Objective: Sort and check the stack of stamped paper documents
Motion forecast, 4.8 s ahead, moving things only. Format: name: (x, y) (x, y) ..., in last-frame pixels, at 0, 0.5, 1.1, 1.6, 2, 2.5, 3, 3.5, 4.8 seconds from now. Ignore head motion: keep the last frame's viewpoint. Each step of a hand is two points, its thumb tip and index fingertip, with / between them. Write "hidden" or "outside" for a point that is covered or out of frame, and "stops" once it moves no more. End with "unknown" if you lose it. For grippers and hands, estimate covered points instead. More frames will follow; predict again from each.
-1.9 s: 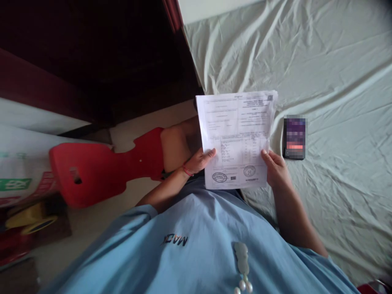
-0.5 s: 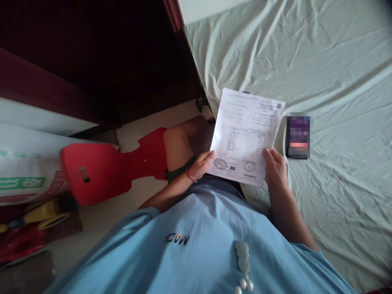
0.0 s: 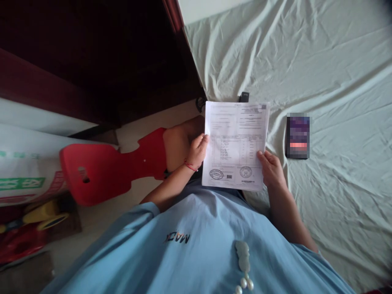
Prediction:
stack of stamped paper documents: (236, 145) (234, 153) (229, 154) (229, 156) (230, 156) stops
left hand: (209, 135)/(212, 140) (206, 140)/(214, 138) (215, 144)/(217, 141) (217, 146)/(218, 140) (217, 146)/(218, 138) (218, 148)/(219, 141) (218, 148)/(218, 137) stops
right hand: (257, 150)/(250, 151) (264, 142)/(256, 139) (258, 138)/(258, 125) (260, 136)/(253, 138) (268, 132)/(266, 132) (267, 126)/(269, 130) (269, 126)/(269, 130) (271, 128)/(270, 129) (274, 132)/(270, 120)

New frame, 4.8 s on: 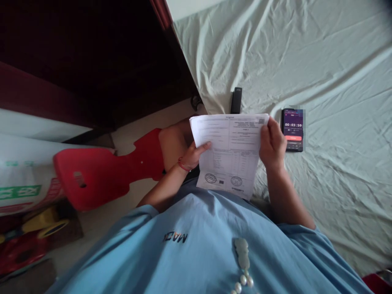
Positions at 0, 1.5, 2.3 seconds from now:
right hand: (268, 126)/(264, 114) (217, 115)/(207, 104) (222, 119)/(211, 102)

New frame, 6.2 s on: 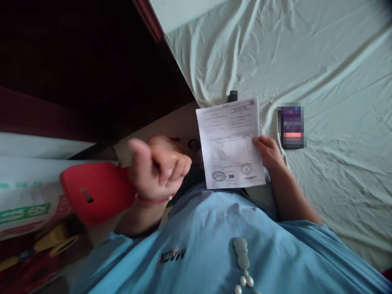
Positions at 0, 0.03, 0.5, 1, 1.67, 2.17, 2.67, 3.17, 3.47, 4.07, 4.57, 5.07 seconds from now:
stack of stamped paper documents: (230, 145) (231, 145) (233, 139) (233, 137) (232, 136) (224, 145) (225, 148) (225, 150) (225, 151) (226, 151) stops
left hand: (94, 165)/(136, 202) (114, 151)/(152, 185) (198, 144)/(201, 158) (209, 149)/(206, 153) (206, 147)/(206, 152) (211, 141)/(207, 133) (212, 142)/(211, 134) (213, 143)/(211, 136) (216, 145)/(212, 136) (217, 146)/(213, 136) (217, 146)/(213, 138) (196, 122)/(196, 126)
right hand: (251, 139)/(249, 141) (251, 138)/(249, 141) (255, 136)/(253, 137) (255, 135)/(251, 136) (259, 133)/(255, 139) (252, 137)/(248, 138) (252, 137)/(246, 137) (255, 138)/(251, 128) (255, 137)/(249, 130) (253, 139)/(249, 129) (255, 136)/(252, 138) (255, 137)/(252, 140)

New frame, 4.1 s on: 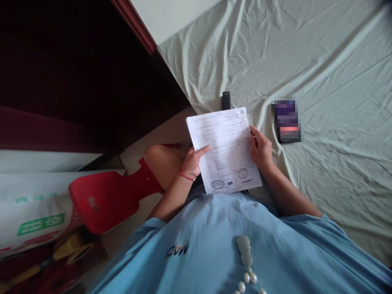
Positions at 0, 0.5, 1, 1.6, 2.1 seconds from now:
left hand: (213, 146)/(210, 137) (213, 147)/(210, 139) (191, 126)/(192, 129) (194, 122)/(195, 123) (197, 124)/(200, 129)
right hand: (249, 137)/(245, 128) (250, 134)/(248, 136) stops

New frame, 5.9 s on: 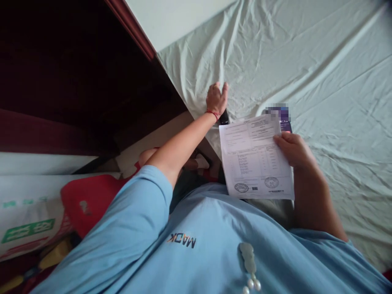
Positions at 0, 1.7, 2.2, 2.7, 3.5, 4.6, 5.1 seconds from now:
stack of stamped paper documents: (255, 158) (224, 150) (228, 153) (217, 147) (225, 141) (224, 140) (230, 132)
left hand: (229, 81)/(224, 84) (211, 155)/(212, 154) (216, 157)/(215, 157) (207, 153)/(207, 154) (198, 149)/(202, 149) (192, 148)/(193, 147) (190, 149)/(192, 146)

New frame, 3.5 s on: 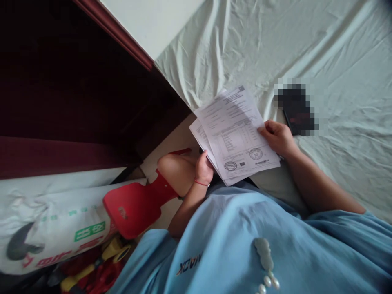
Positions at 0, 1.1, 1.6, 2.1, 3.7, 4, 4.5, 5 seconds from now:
stack of stamped paper documents: (235, 136) (233, 135) (239, 126) (239, 128) (239, 147) (238, 146) (241, 138) (240, 141)
left hand: (208, 149)/(212, 148) (202, 149)/(203, 147) (201, 150)/(203, 147) (207, 151)/(205, 148) (210, 149)/(199, 143) (209, 148)/(213, 150) (218, 152)/(213, 154) (211, 150)/(209, 153)
right hand: (256, 129)/(260, 134) (259, 129)/(259, 131) (267, 122)/(269, 127) (265, 120)/(267, 123) unknown

